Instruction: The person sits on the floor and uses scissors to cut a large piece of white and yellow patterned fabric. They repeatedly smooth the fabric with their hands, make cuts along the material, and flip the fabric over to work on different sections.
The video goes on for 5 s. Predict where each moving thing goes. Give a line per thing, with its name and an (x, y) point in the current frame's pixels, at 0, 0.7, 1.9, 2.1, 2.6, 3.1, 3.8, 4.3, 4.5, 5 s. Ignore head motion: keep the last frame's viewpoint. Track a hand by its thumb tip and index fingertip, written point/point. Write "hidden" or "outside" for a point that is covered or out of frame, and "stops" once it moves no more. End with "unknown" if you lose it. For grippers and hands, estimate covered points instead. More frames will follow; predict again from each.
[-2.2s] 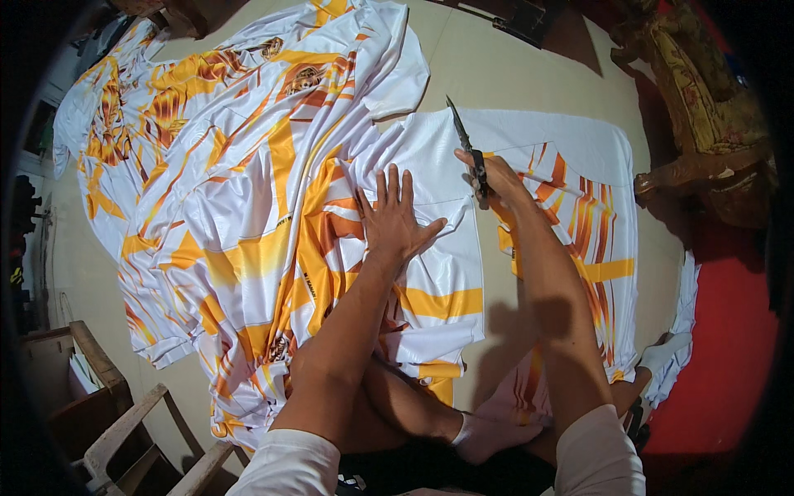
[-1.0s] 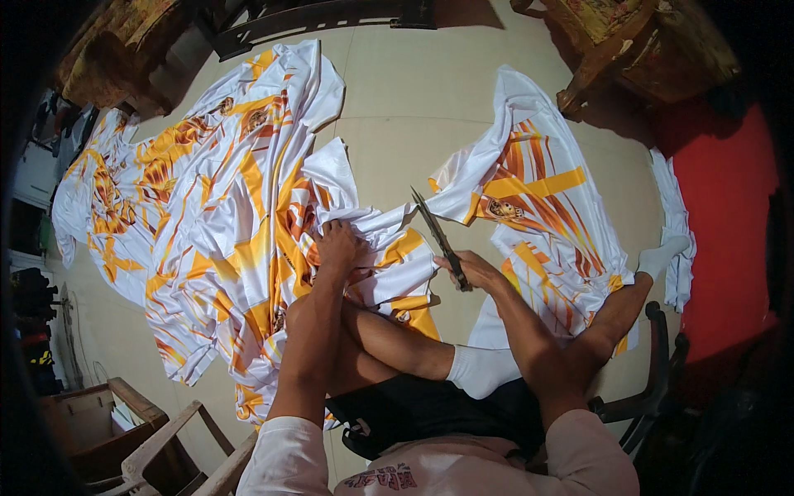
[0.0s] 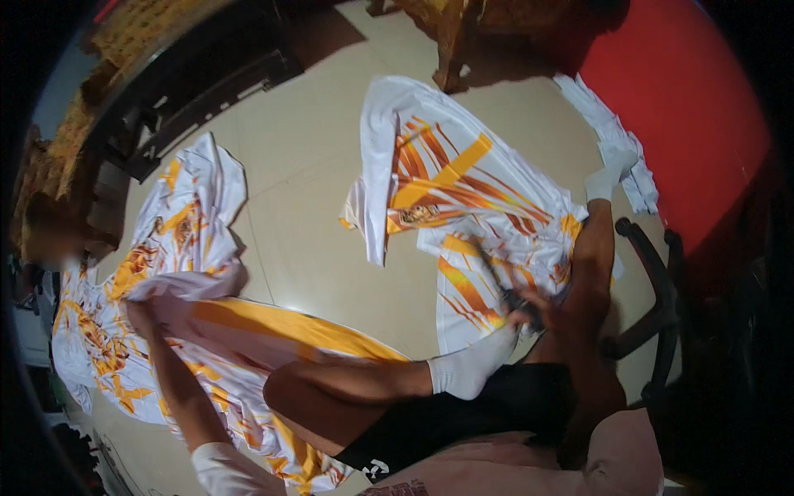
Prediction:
large black scissors: (506, 291) (546, 178) (578, 167) stops
white and yellow fabric panel with number 97: (465, 208) (412, 214) (447, 311) (440, 301) outside (369, 127) (401, 174) (388, 196) (382, 210) (374, 236)
large crumpled white and yellow fabric sheet: (174, 310) (200, 320) stops
left hand: (157, 290)/(146, 286) (247, 181)/(241, 188) (289, 420)/(299, 406) (278, 369)/(293, 355) unknown
right hand: (520, 298)/(521, 304) (574, 173)/(582, 184) (601, 295)/(592, 295) (583, 272)/(576, 273) unknown

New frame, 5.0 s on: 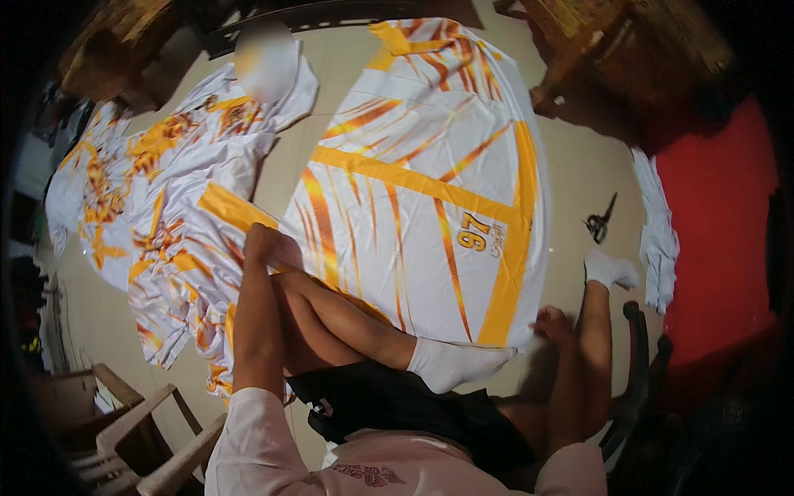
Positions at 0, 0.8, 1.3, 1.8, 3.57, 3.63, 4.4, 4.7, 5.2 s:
white and yellow fabric panel with number 97: (416, 186) (442, 198) (437, 173) (474, 91) outside outside (453, 153) (448, 149) (451, 145)
left hand: (264, 230)/(257, 227) (319, 163)/(315, 164) (328, 137)/(326, 142) (276, 15)/(275, 11) outside outside (328, 201)/(322, 206) (327, 214)/(325, 215) (329, 179)/(336, 181)
right hand: (528, 316)/(537, 313) (568, 230)/(571, 236) (581, 214)/(584, 213) (673, 160)/(671, 149) unknown

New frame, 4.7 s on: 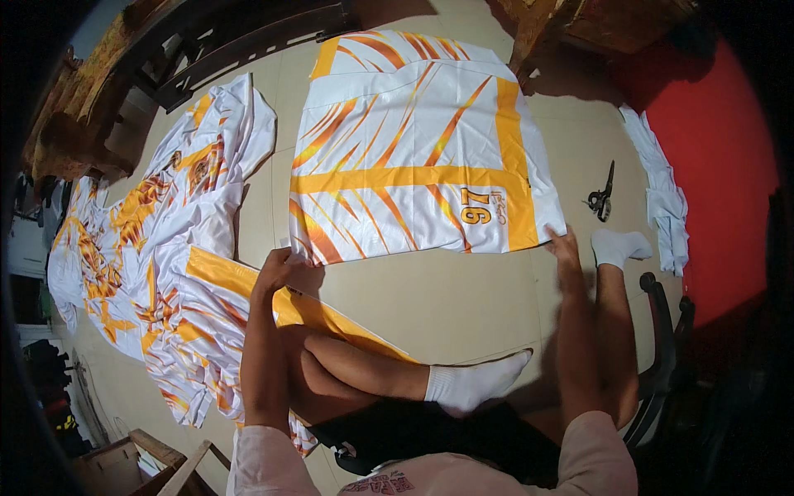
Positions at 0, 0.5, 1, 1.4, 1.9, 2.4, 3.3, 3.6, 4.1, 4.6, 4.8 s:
white and yellow fabric panel with number 97: (416, 155) (416, 153) (425, 204) (429, 212) (418, 226) (426, 235) (413, 235) (410, 220) (406, 202) stops
left hand: (304, 256)/(303, 257) (295, 224)/(302, 223) (291, 262)/(279, 253) (329, 139)/(319, 125) (262, 129)/(251, 133) (311, 100)/(300, 105) (326, 144)/(311, 123) (327, 156)/(309, 127) (283, 319)/(277, 287) (272, 303)/(251, 284) (455, 311)/(452, 277)
right hand: (551, 227)/(552, 226) (583, 209)/(580, 212) (569, 265)/(581, 266) (559, 203)/(570, 188) (519, 118)/(527, 118) (542, 114)/(550, 124) (488, 124)/(493, 103) (499, 147)/(511, 125) (538, 223)/(549, 200) (599, 208)/(609, 198) (595, 200)/(602, 199)

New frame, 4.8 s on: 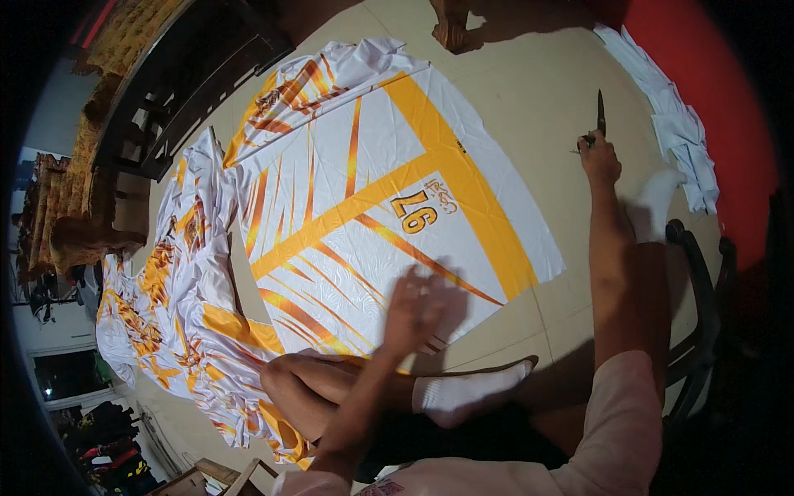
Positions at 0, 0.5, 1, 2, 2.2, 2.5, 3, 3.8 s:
large black scissors: (599, 126) (605, 181) (598, 263) (570, 369) (569, 365) (565, 364) (565, 359) (557, 356)
left hand: (431, 308)/(418, 274) (542, 322)/(536, 280) (432, 337)/(383, 282) (504, 300)/(469, 255) (502, 298)/(468, 253) (501, 299)/(467, 255) (499, 298)/(467, 254) (496, 294)/(461, 252)
right hand: (582, 140)/(591, 136) (590, 196)/(602, 195) (626, 248)/(614, 246) (563, 396)/(567, 366) (561, 394)/(565, 365) (565, 394)/(569, 369) (561, 380)/(564, 351) (556, 373)/(561, 370)

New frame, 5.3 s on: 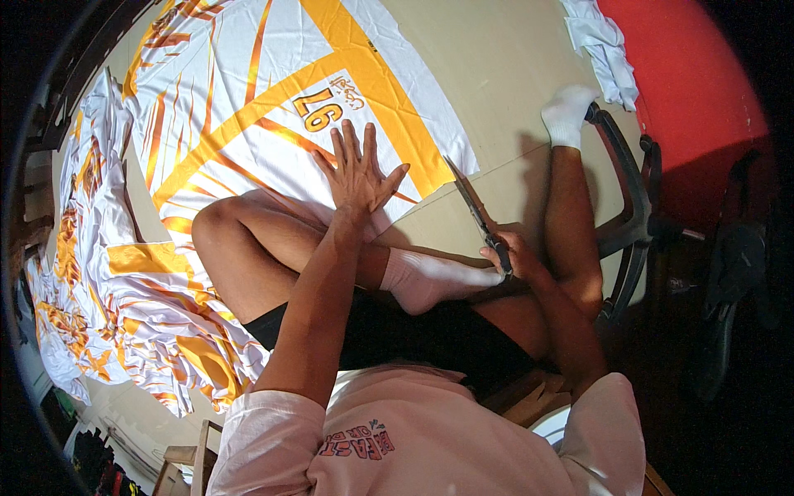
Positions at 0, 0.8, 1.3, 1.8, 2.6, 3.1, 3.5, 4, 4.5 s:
large black scissors: (480, 222) (483, 222) (478, 215) (477, 217) (472, 207) (470, 199) stops
right hand: (480, 253)/(495, 254) (479, 251)/(495, 253) (474, 245)/(489, 241) (473, 243)/(492, 245) (467, 236)/(486, 236) (464, 227)/(478, 227) (460, 230)/(481, 229) (459, 230)/(477, 231) (460, 223)/(476, 220)

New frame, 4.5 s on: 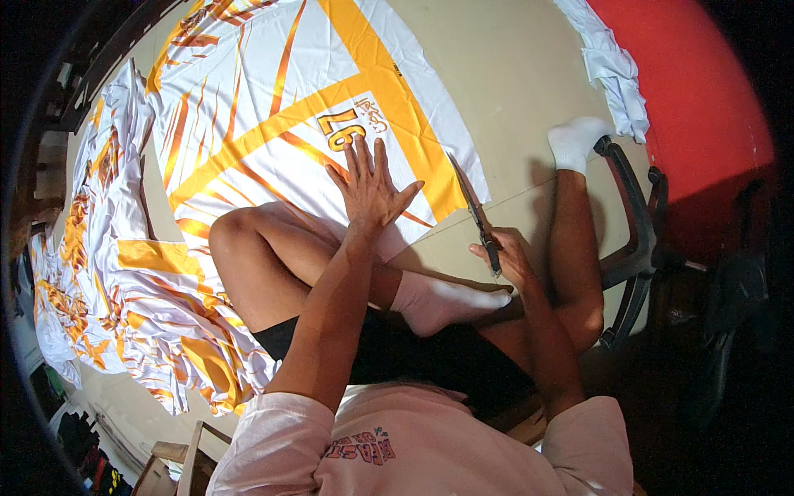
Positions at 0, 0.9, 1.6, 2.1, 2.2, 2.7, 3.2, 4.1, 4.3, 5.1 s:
large black scissors: (480, 223) (482, 219) (481, 213) (472, 209) (476, 208) (475, 202) (473, 195) (469, 183) (468, 185) (463, 171)
left hand: (421, 184)/(375, 140) (462, 263)/(456, 222) unknown
right hand: (472, 249)/(487, 248) (474, 244)/(487, 246) (472, 239)/(490, 245) (464, 236)/(481, 240) (464, 235)/(478, 239) (464, 229)/(481, 236) (464, 222)/(479, 229) (461, 209)/(474, 216) (459, 210)/(477, 219) (454, 192)/(470, 205)

